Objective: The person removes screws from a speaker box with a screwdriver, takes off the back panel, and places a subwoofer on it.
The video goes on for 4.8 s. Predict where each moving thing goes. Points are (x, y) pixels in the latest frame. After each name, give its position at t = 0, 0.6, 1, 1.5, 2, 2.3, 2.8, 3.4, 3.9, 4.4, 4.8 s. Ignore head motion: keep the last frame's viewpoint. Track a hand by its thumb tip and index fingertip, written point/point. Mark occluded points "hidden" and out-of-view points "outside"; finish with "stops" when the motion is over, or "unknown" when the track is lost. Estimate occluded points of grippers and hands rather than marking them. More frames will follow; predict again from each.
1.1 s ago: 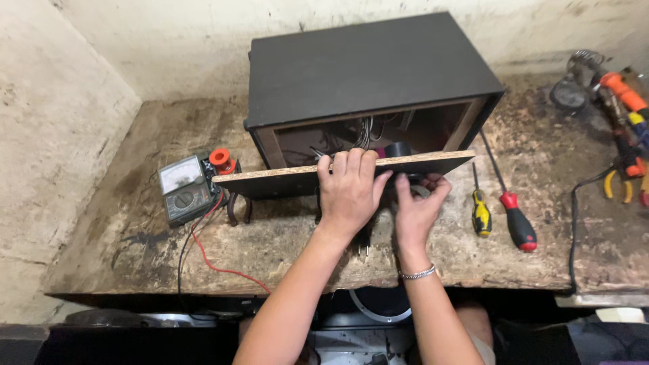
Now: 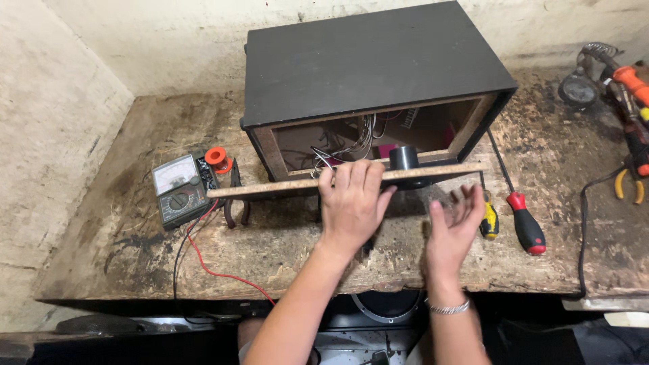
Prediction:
particleboard back panel with port tube: (345, 189) (346, 170) (352, 201) (350, 227) (351, 221) (352, 200) (336, 189) (327, 188) (360, 226) (370, 227) (375, 229)
bundled black power cord: (367, 241) (367, 241) hidden hidden hidden (363, 236) (362, 217) (349, 202) hidden hidden hidden
left hand: (392, 189)/(379, 167) (384, 185)/(378, 136) (385, 205)/(385, 193) (373, 247)/(382, 237) (384, 229)/(390, 223) (379, 203)/(378, 193) (341, 189)/(343, 179) (326, 196)/(323, 188) (376, 253)/(386, 241) (404, 264)/(410, 255) (420, 268)/(426, 255)
right hand: (432, 201)/(479, 187) (423, 181)/(457, 157) (426, 201)/(445, 183) (479, 234)/(469, 216) (483, 239)/(467, 227) (352, 252)/(367, 222) (389, 233)/(395, 194) (367, 196)/(362, 182) (365, 261)/(368, 256) (456, 289)/(454, 276) (454, 275)/(458, 256)

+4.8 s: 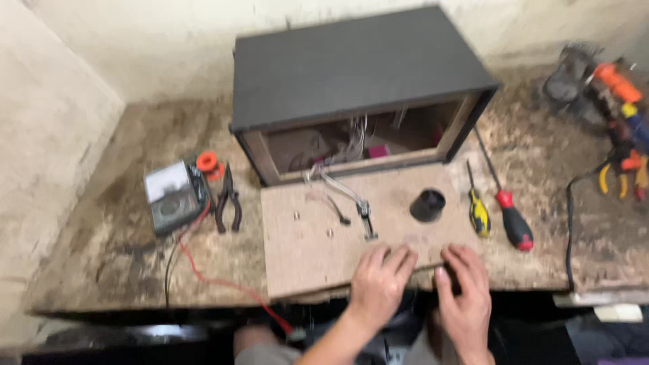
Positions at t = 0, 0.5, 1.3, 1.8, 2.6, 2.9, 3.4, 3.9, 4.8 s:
black speaker box: (357, 93) (357, 93) (349, 87) (351, 82) (354, 83) (354, 82) (353, 87) (350, 101) (341, 94)
particleboard back panel with port tube: (363, 229) (363, 224) (362, 226) (361, 222) (363, 224) (364, 226) (359, 241) (353, 245) (348, 162)
left hand: (408, 267)/(414, 253) (364, 150)/(340, 99) (305, 67)/(323, 35) (302, 52)/(324, 27) (301, 58)/(324, 31) (305, 59)/(327, 33) (305, 67)/(325, 37) (334, 134)/(325, 81) (265, 165)/(212, 157)
right hand: (442, 272)/(445, 253) (421, 263)/(425, 240) (411, 268)/(416, 252) (411, 265)/(417, 251) (433, 260)/(446, 239) (448, 253)/(470, 227) (464, 245)/(465, 218) (467, 223)/(453, 203) (453, 164)/(480, 138)

